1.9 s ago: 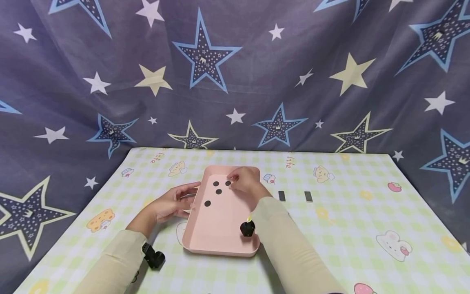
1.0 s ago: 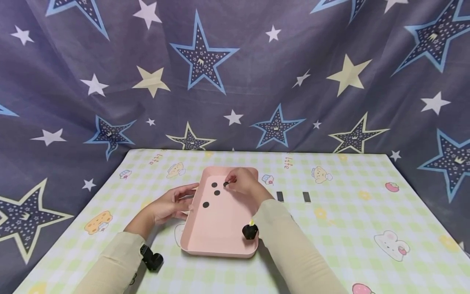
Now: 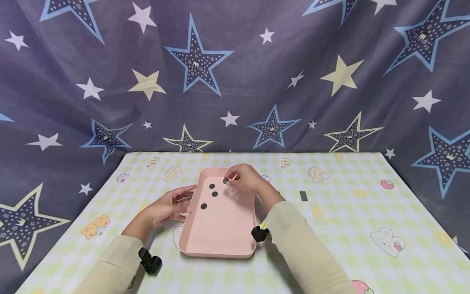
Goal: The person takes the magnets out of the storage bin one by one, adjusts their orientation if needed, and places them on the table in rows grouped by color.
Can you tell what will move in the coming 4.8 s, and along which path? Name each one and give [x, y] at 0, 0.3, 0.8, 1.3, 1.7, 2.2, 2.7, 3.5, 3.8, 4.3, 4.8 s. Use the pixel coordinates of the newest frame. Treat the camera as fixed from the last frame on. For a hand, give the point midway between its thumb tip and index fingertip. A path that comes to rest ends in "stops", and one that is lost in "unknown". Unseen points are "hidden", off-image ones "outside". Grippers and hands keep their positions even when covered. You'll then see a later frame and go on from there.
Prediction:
round black magnet: [225, 180] [229, 182] [237, 183] [250, 188] [261, 195] [269, 201] [270, 208] [269, 212] stops
right hand: [221, 181] [223, 182] [231, 182] [244, 188] [256, 195] [264, 202] [265, 209] [263, 212] [262, 206] [257, 195] [243, 187]

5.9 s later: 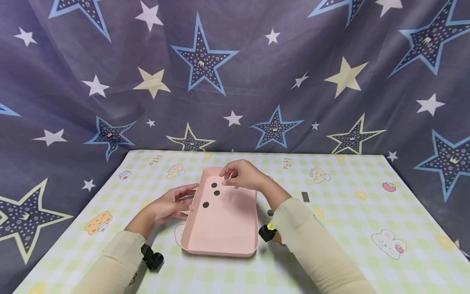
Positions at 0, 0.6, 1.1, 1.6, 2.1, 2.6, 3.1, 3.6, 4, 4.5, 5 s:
round black magnet: [217, 193] [217, 193] [217, 193] [217, 193] [217, 195] [217, 192] [219, 185] [229, 182] [237, 183] [247, 186] [256, 192]
right hand: [216, 180] [211, 183] [212, 191] [212, 193] [213, 195] [214, 191] [216, 185] [224, 182] [232, 183] [242, 187] [250, 191]

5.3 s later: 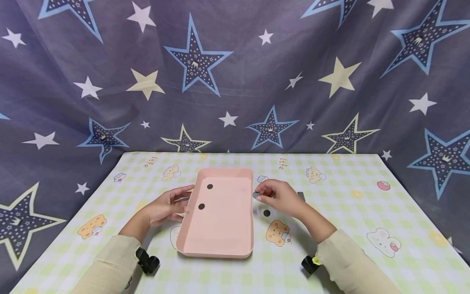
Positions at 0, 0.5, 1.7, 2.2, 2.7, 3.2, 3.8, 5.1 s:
round black magnet: [256, 194] [266, 199] [284, 213] stops
right hand: [250, 195] [261, 199] [279, 213] [279, 214] [280, 202] [275, 196] [265, 190] [233, 182]

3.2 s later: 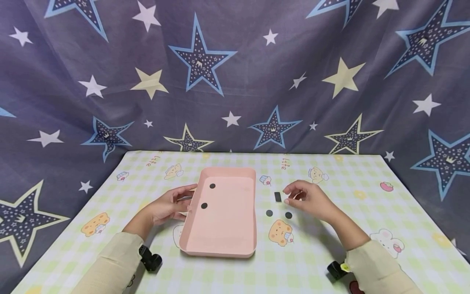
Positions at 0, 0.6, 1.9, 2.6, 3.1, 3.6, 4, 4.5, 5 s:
right hand: [278, 196] [268, 189] [237, 181] [222, 181] [213, 185] [205, 189] [202, 194] [202, 202] [200, 204]

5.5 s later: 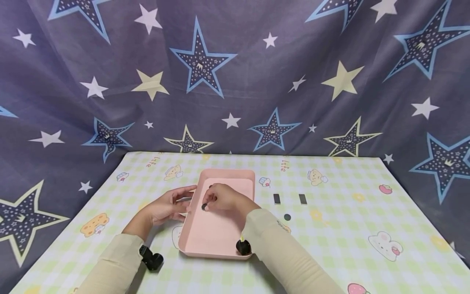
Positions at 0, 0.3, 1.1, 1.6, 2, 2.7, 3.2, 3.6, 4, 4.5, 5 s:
round black magnet: [204, 207] [205, 205] [206, 198] [218, 201] [228, 200] [244, 202] [259, 204] [275, 204] [283, 206] [297, 206] [306, 208]
right hand: [200, 206] [201, 203] [204, 199] [215, 201] [222, 201] [238, 202] [253, 204] [268, 204] [278, 206] [291, 207] [299, 207]

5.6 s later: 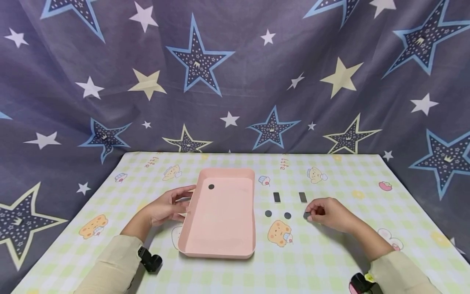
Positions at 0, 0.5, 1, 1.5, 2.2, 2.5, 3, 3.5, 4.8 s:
right hand: [300, 215] [300, 215] [298, 209] [290, 204] [275, 195] [264, 193] [245, 186] [231, 181] [210, 183]

